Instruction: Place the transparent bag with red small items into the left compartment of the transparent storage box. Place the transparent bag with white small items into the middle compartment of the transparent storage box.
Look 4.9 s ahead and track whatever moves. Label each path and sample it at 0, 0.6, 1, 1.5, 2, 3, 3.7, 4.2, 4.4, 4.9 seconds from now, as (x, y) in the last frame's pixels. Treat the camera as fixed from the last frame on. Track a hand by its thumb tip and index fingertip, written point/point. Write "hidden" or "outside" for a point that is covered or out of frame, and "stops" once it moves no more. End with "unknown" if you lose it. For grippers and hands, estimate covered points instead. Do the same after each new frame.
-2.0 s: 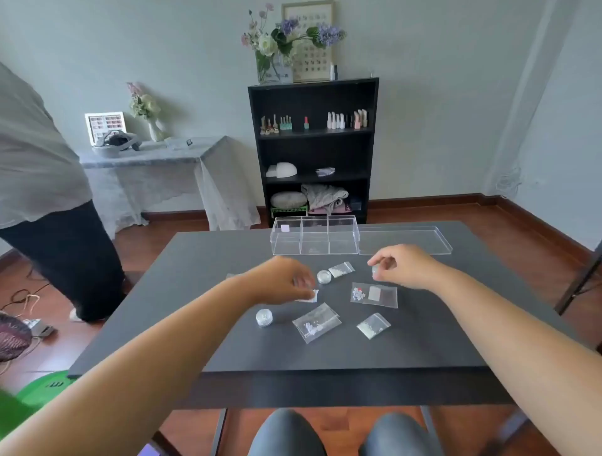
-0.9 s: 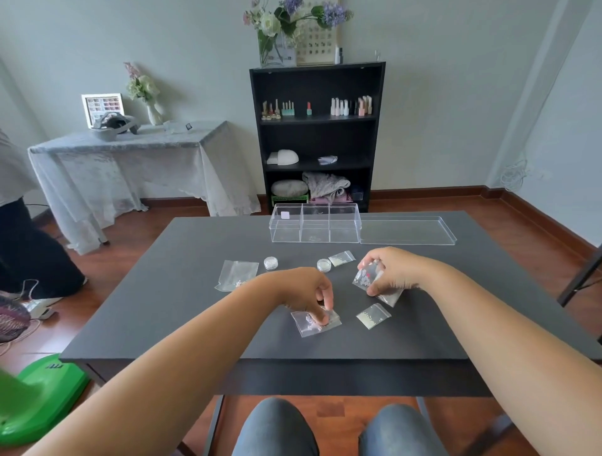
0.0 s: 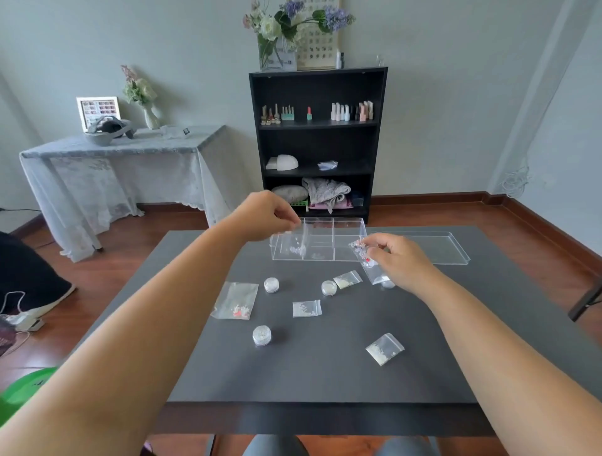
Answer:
clear labeled bag of red and purple charms: (372, 262) (363, 246) (322, 221) (287, 235) (288, 247) hidden hidden hidden hidden hidden
clear bag of red and white charms: (235, 301) (235, 301) (235, 301) (235, 301) (231, 300) (287, 234) (290, 242) (295, 245) stops
small zip bag of white beads: (307, 308) (307, 308) (307, 308) (307, 308) (307, 308) (307, 308) (307, 308) (308, 309) (312, 310) (316, 251)
left hand: (295, 226)/(299, 225) (280, 222)/(290, 223) (273, 221)/(282, 223) (248, 272)/(240, 257) (239, 300)/(226, 285) (283, 225)/(292, 210) (298, 235)/(301, 213) (311, 310)/(308, 297) (310, 318)/(313, 297) (313, 255)/(312, 255)
right hand: (371, 247)/(357, 244) (369, 237)/(360, 219) (337, 213)/(330, 202) (296, 218)/(289, 215) (302, 228)/(304, 208) (334, 259)/(326, 241) (344, 256)/(337, 235) (342, 278)/(342, 267) (341, 280)/(343, 273) (352, 270)/(349, 273)

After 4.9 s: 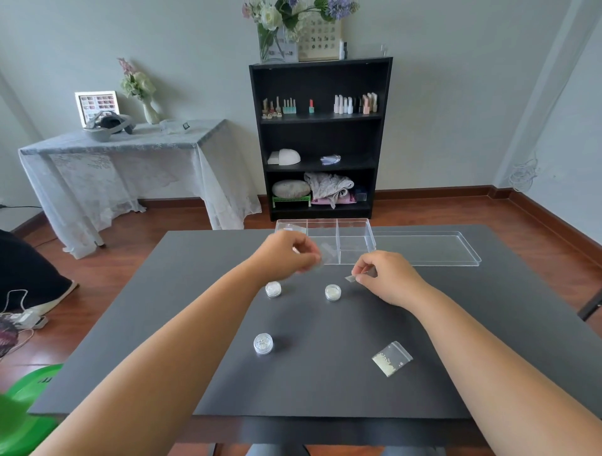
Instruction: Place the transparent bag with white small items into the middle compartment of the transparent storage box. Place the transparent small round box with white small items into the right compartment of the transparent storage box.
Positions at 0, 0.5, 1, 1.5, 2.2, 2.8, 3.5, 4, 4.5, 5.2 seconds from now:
small zip bag of white beads: (320, 255) (320, 235) (321, 248) (317, 253) (317, 253) (317, 253) (317, 253) hidden hidden hidden
small zip bag of cream beads: (357, 276) (367, 253) (347, 226) (332, 224) (325, 257) (325, 257) (325, 257) hidden hidden hidden
small zip bag of white pearls: (392, 358) (392, 358) (392, 358) (392, 358) (392, 358) (390, 358) (343, 220) (321, 245) (326, 252) (327, 255)
left hand: (316, 259)/(315, 259) (313, 230)/(325, 229) (319, 239)/(323, 238) (307, 233)/(312, 231) (301, 248)/(310, 239) (299, 249)/(307, 241) (299, 250)/(308, 242) (299, 249)/(309, 240) (299, 250)/(308, 241) (322, 265)/(327, 263)
right hand: (358, 274)/(354, 278) (377, 250)/(366, 244) (360, 219)/(350, 216) (339, 213)/(333, 213) (334, 233)/(325, 231) (401, 370)/(394, 346) (351, 220)/(344, 221) (327, 236)/(318, 238) (334, 237)/(317, 237) (384, 271)/(380, 266)

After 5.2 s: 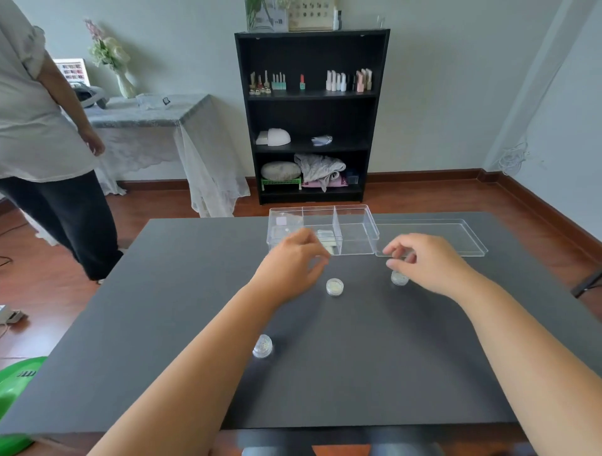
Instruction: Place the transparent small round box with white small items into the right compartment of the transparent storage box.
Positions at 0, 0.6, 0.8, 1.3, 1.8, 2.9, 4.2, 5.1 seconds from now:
small round clear jar of white beads: (335, 287) (353, 232) (357, 214) (352, 223) (346, 232) (346, 232) (346, 232) hidden
small round clear jar of white beads: (400, 277) (401, 276) (401, 277) (402, 276) (384, 214) hidden (360, 229) (360, 229)
small round clear jar of white beads: (270, 284) (270, 284) (270, 284) (270, 284) (270, 284) (270, 284) (342, 259) (379, 218)
small round clear jar of white beads: (262, 346) (262, 346) (262, 346) (262, 346) (262, 346) (262, 346) (306, 248) (350, 239)
left hand: (324, 258)/(328, 256) (355, 236)/(363, 226) (363, 220)/(358, 208) (353, 235)/(346, 227) (341, 223)/(339, 227) (291, 243)/(297, 230) (314, 258)/(317, 244) (362, 240)/(345, 232)
right hand: (389, 263)/(385, 258) (389, 283)/(390, 275) (390, 283)/(391, 276) (389, 281)/(394, 274) (379, 221)/(377, 207) (340, 238)/(333, 228) (344, 272)/(341, 265) (375, 219)/(376, 213)

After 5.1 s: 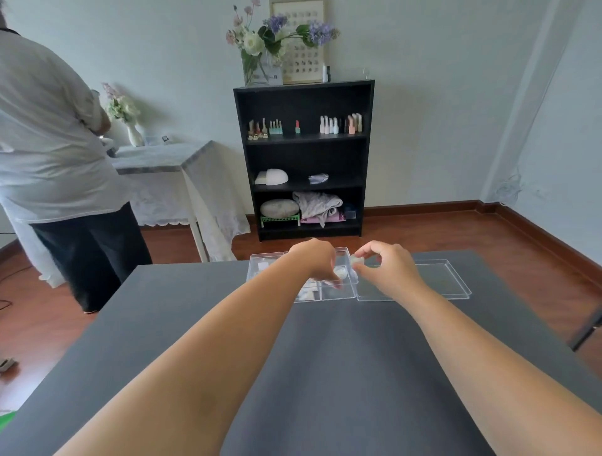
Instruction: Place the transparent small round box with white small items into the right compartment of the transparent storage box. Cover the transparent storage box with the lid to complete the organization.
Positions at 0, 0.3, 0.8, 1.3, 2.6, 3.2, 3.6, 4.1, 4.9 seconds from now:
small round clear jar of white beads: (357, 261) (354, 260) (340, 273) (341, 281) hidden (342, 285) stops
clear rectangular lid: (420, 278) (420, 278) (420, 278) (420, 278) (424, 292) (409, 296) (329, 276) (288, 259) (290, 254)
left hand: (342, 285)/(326, 276) (342, 293)/(328, 278) (318, 274)/(316, 272) (306, 285)/(310, 282) (369, 305)/(376, 298) (329, 281)/(340, 276) (257, 265)/(252, 253) (243, 271)/(233, 256) (265, 268)/(250, 253)
right hand: (353, 264)/(353, 257) (349, 261)/(351, 257) (336, 276)/(339, 270) (342, 289)/(348, 282) (461, 306)/(460, 307) (445, 309)/(460, 282) (389, 273)/(388, 266) (355, 246)/(355, 245) (341, 271)/(355, 249)

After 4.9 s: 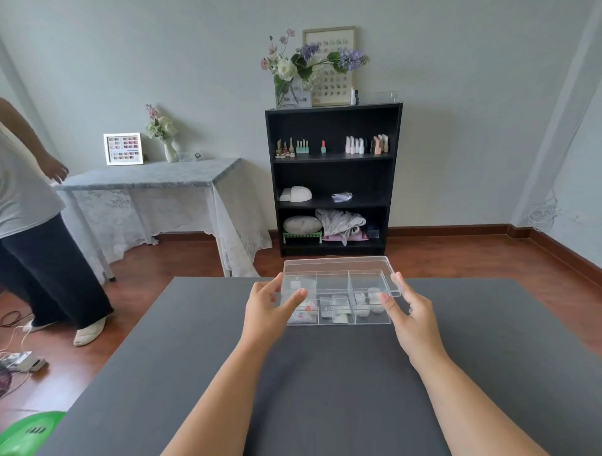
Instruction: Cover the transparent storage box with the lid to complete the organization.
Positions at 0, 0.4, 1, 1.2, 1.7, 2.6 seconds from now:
clear rectangular lid: (339, 276) (338, 279) (337, 287) (337, 290) (354, 295) (354, 295)
left hand: (303, 287)/(286, 271) (301, 291)/(280, 275) (301, 299)/(282, 281) (303, 305)/(283, 282) (308, 312)/(286, 280) (319, 319)/(334, 289)
right hand: (380, 294)/(393, 272) (380, 292)/(390, 275) (382, 305)/(391, 282) (379, 310)/(393, 285) (381, 315)/(389, 284) (402, 313)/(385, 296)

